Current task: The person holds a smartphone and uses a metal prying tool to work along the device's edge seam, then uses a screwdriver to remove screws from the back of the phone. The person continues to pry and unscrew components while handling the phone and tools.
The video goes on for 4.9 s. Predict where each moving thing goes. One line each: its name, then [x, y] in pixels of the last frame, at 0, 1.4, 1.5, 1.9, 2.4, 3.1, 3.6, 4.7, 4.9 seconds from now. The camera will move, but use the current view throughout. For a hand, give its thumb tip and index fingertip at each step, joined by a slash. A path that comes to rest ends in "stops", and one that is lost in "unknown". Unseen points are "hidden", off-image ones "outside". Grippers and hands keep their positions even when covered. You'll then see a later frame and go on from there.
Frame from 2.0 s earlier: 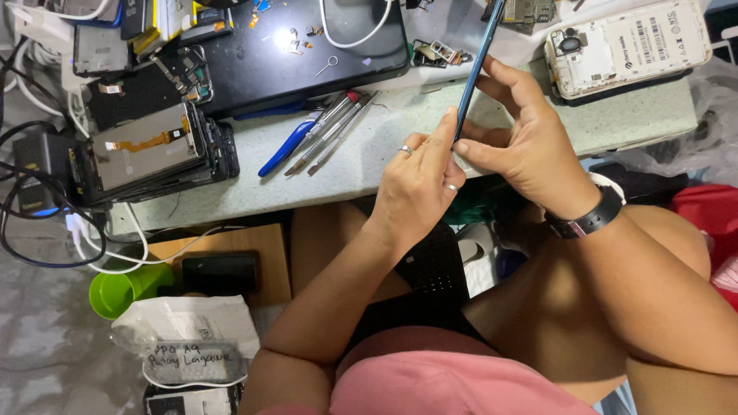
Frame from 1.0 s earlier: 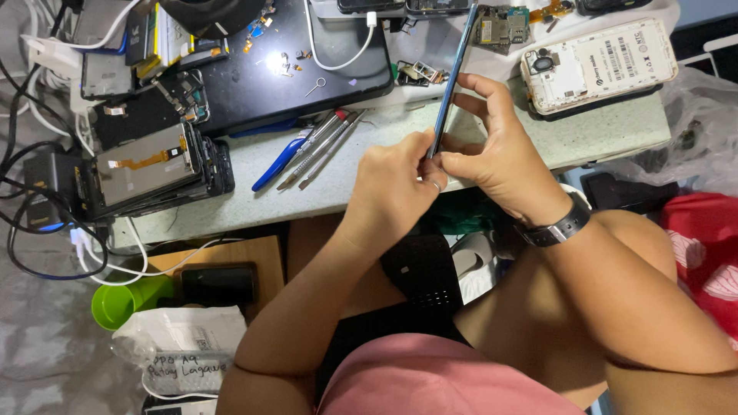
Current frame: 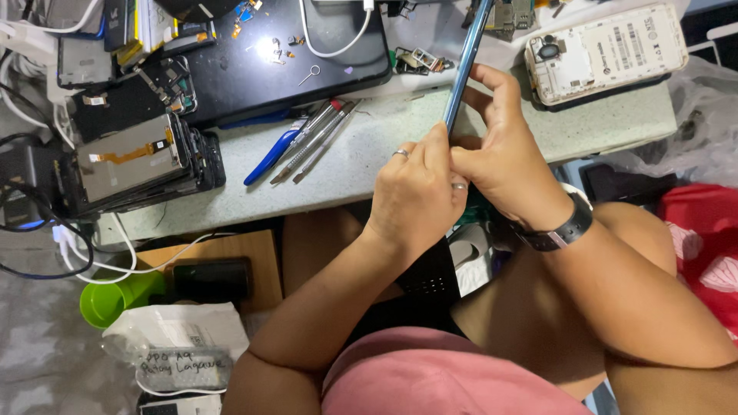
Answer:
blue smartphone: [466, 63] [453, 77] [453, 77] [455, 74] [454, 77] [454, 70] [467, 82] [463, 56] [465, 56]
left hand: [451, 178]/[440, 122] [437, 155]/[441, 119] [437, 154]/[440, 116] [436, 145]/[437, 116] [435, 148]/[437, 118] [436, 153]/[432, 112] [436, 206]/[445, 119] [457, 103]/[426, 103] [457, 106]/[423, 109]
right hand: [450, 154]/[469, 71] [453, 157]/[457, 69] [454, 155]/[459, 69] [449, 150]/[461, 63] [445, 156]/[463, 71] [444, 153]/[459, 69] [448, 182]/[524, 61] [465, 72]/[466, 24] [462, 81]/[464, 20]

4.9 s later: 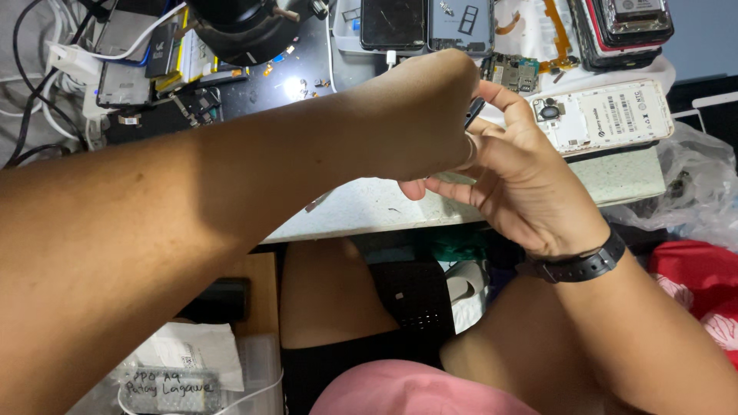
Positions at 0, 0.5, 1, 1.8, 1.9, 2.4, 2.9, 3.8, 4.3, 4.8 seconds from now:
blue smartphone: [472, 115] [451, 110] [445, 111] [448, 103] [448, 103] [449, 107] [452, 111] [443, 104] stops
left hand: [464, 157]/[434, 157] [442, 153]/[409, 148] [431, 158]/[418, 119] [447, 148]/[438, 109] [445, 150]/[436, 110] [432, 160]/[432, 119] [439, 165]/[435, 132] [420, 152]/[437, 111] [428, 144]/[409, 141] [422, 158]/[444, 77]
right hand: [470, 137]/[470, 85] [458, 128]/[471, 85] [435, 148]/[442, 89] [451, 130]/[451, 75] [450, 132]/[450, 76] [446, 136]/[448, 79] [444, 142]/[456, 75] [438, 133]/[456, 64] [431, 130]/[451, 59] [433, 133]/[456, 55]

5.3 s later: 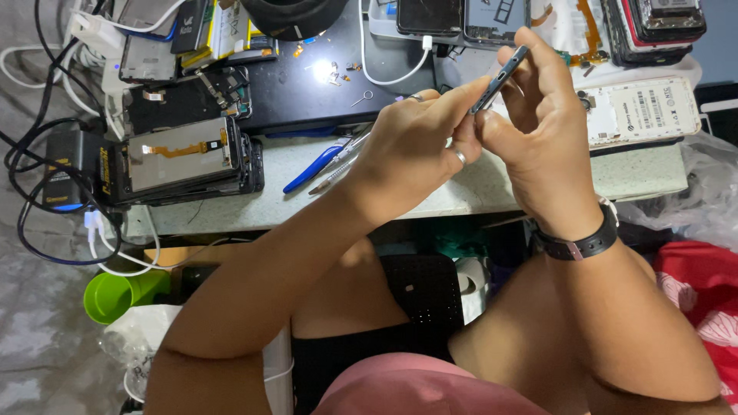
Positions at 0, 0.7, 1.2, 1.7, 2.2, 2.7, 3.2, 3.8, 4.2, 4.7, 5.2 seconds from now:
blue smartphone: [498, 82] [499, 83] [513, 95] [518, 111] [506, 121] [481, 136] [511, 130] [509, 127] [507, 121] [503, 118] [504, 113]
left hand: [472, 144]/[490, 77] [475, 142]/[488, 87] [481, 134]/[495, 93] [493, 152]/[507, 125] [495, 160]/[492, 134] [464, 178]/[458, 162] [481, 173]/[493, 144] [481, 169]/[493, 140] [483, 158]/[493, 133] [486, 150]/[492, 120] [484, 156]/[489, 114]
right hand: [485, 120]/[524, 44] [483, 120]/[526, 40] [502, 126]/[539, 50] [530, 144]/[591, 45] [501, 163]/[556, 66] [466, 182]/[535, 91] [495, 165]/[514, 110] [495, 163]/[508, 108] [497, 153]/[514, 99] [491, 151]/[510, 97] [483, 151]/[512, 100]

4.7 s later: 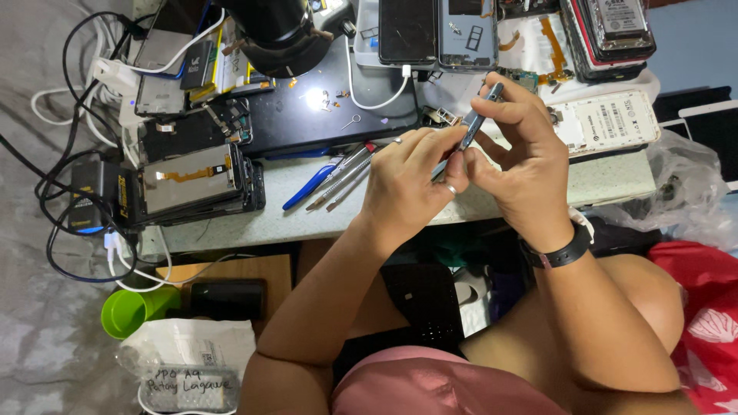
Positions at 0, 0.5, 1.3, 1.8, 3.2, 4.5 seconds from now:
left hand: [461, 154]/[462, 126] [461, 160]/[460, 122] [449, 159]/[451, 120] [444, 156]/[448, 122] [441, 159]/[443, 127] [436, 169]/[436, 142]
right hand: [466, 155]/[478, 106] [459, 156]/[480, 108] [452, 160]/[473, 113] [446, 163]/[474, 114] [445, 165]/[481, 104] [438, 174]/[512, 100]

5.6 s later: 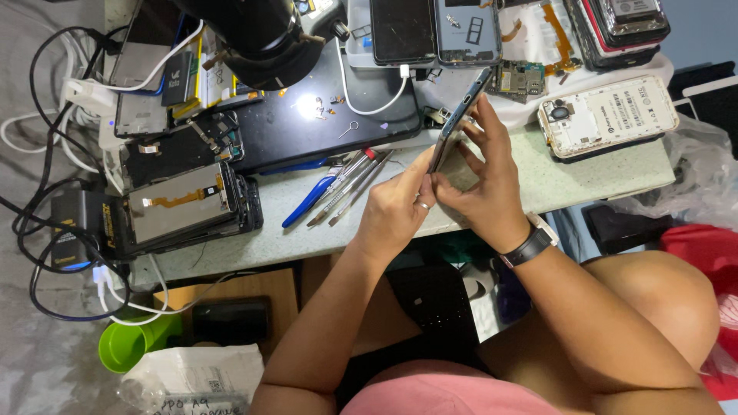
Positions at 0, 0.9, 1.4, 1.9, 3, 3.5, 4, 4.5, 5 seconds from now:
blue smartphone: [454, 119] [461, 122] [455, 148] [470, 142] [466, 130] [465, 133] [471, 133] [466, 134] [473, 131]
left hand: [430, 178]/[433, 142] [430, 181]/[435, 142] [443, 217]/[444, 167] [453, 215]/[465, 160] [447, 199]/[440, 172] [447, 206]/[443, 171] [446, 204]/[460, 169] [448, 212]/[462, 161] [449, 211]/[463, 150]
right hand: [434, 183]/[483, 97] [431, 182]/[488, 98] [443, 212]/[463, 147] [458, 198]/[469, 147] [454, 192]/[465, 146] [451, 197]/[462, 145] [454, 194]/[461, 141] [450, 201]/[463, 140] [453, 202]/[470, 135]

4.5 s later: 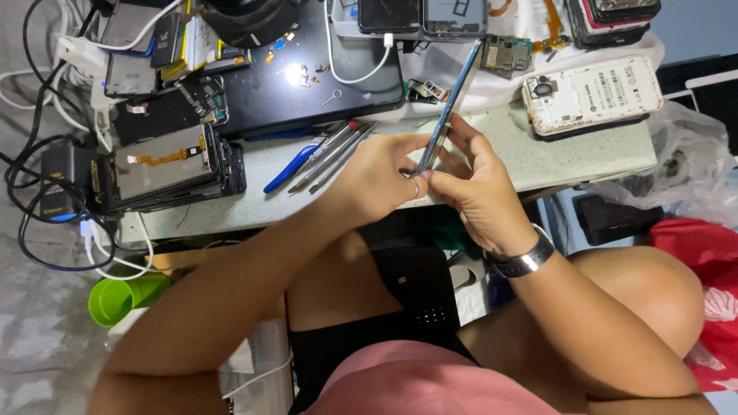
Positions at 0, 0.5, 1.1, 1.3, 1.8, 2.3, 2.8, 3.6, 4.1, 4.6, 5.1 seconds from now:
left hand: [426, 185]/[444, 135] [428, 185]/[445, 124] [427, 183]/[448, 130] [420, 181]/[444, 127] [415, 175]/[437, 133] [416, 154]/[419, 157] [422, 164]/[417, 164] [418, 171]/[409, 168] [415, 173]/[427, 137] [416, 177]/[426, 132] [418, 181]/[435, 123]
right hand: [431, 176]/[449, 117] [433, 177]/[456, 112] [434, 170]/[455, 110] [433, 171]/[457, 110] [432, 169]/[457, 114] [431, 169]/[458, 110] [427, 173]/[453, 110] [421, 174]/[454, 113] [417, 178]/[449, 116] stops

